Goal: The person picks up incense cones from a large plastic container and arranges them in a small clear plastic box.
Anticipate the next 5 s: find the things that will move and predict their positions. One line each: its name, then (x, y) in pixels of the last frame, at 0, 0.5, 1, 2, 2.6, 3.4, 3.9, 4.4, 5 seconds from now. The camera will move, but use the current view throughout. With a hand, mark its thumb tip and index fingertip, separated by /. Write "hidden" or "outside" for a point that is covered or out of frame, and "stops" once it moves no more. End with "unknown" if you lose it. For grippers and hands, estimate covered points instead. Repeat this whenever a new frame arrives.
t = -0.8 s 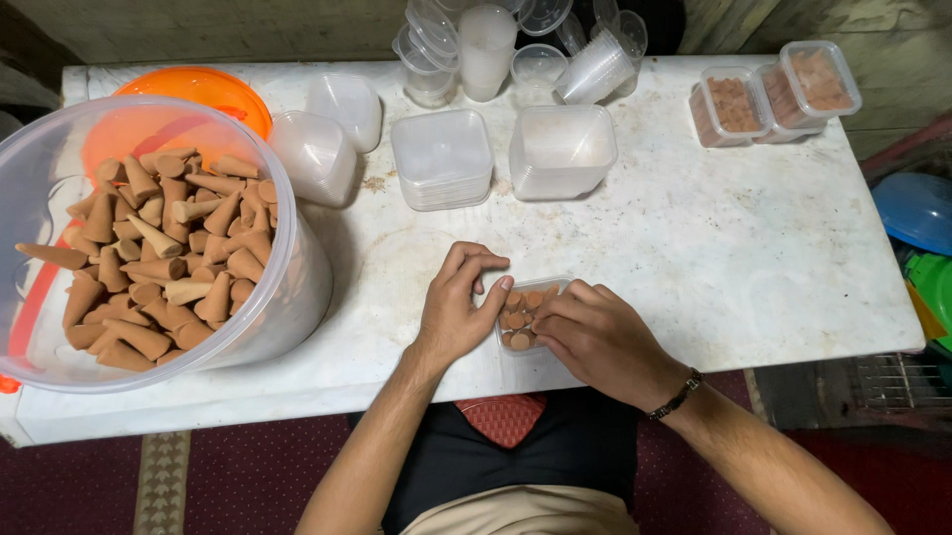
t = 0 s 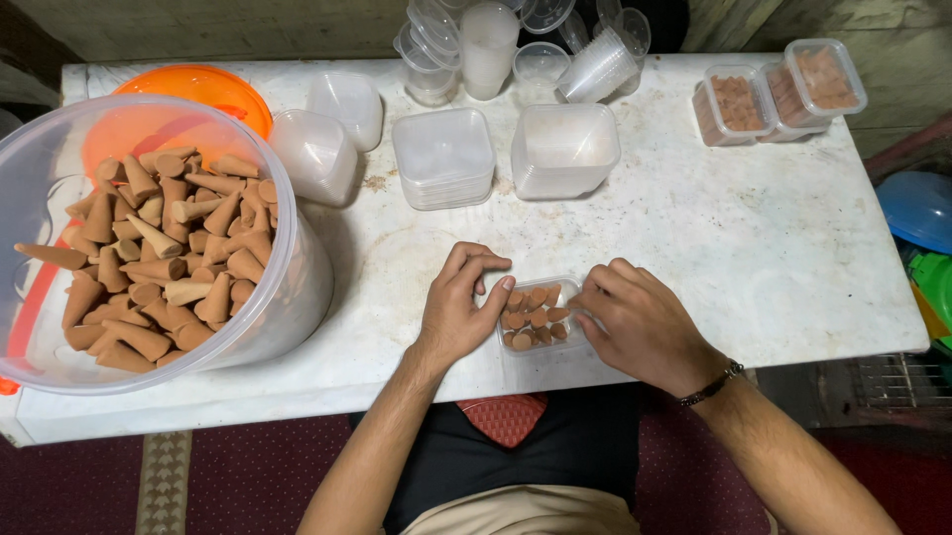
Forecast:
brown incense cone: hidden hidden hidden hidden hidden (552, 303) (557, 318) (538, 321) (538, 319)
brown incense cone: (558, 314) (539, 319) hidden hidden hidden hidden hidden hidden hidden
left hand: (509, 279)/(508, 267) (504, 275)/(502, 260) (229, 320)/(213, 286) (128, 251)/(129, 246) (140, 245)/(128, 253) (532, 303)/(525, 298) (513, 308)/(516, 260) stops
right hand: (581, 318)/(582, 315) (566, 313)/(561, 302) (255, 271)/(244, 261) (176, 220)/(140, 207) (249, 216)/(219, 197) (567, 309)/(567, 300) (563, 353)/(553, 346) (554, 350)/(548, 344) (551, 349)/(546, 347)

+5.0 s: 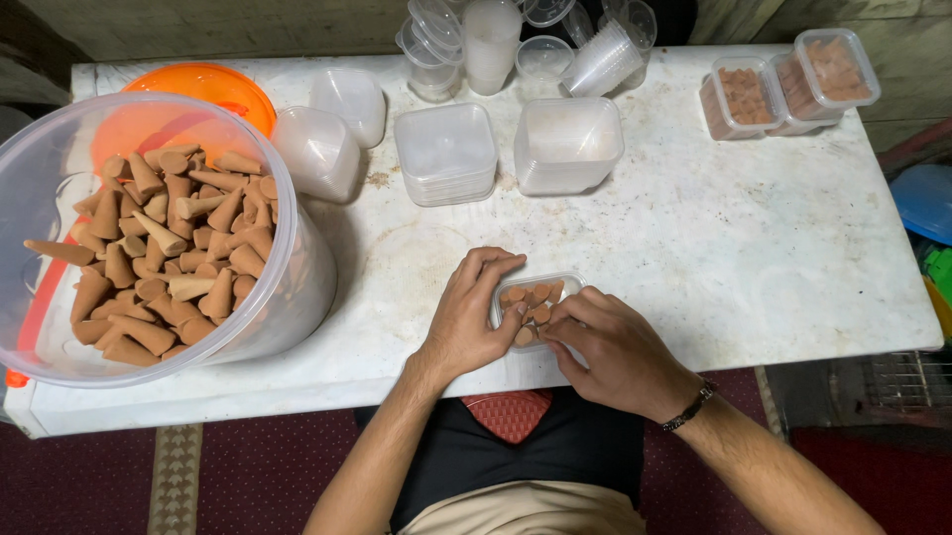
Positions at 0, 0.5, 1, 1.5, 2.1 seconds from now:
left hand: (518, 307)/(525, 261) (518, 307)/(525, 260) (500, 311)/(504, 265) (68, 288)/(79, 242) (111, 224)/(121, 223)
right hand: (554, 343)/(549, 342) (574, 338)/(566, 336) (555, 320)/(544, 320) (248, 260)/(224, 263) (188, 223)/(153, 230)

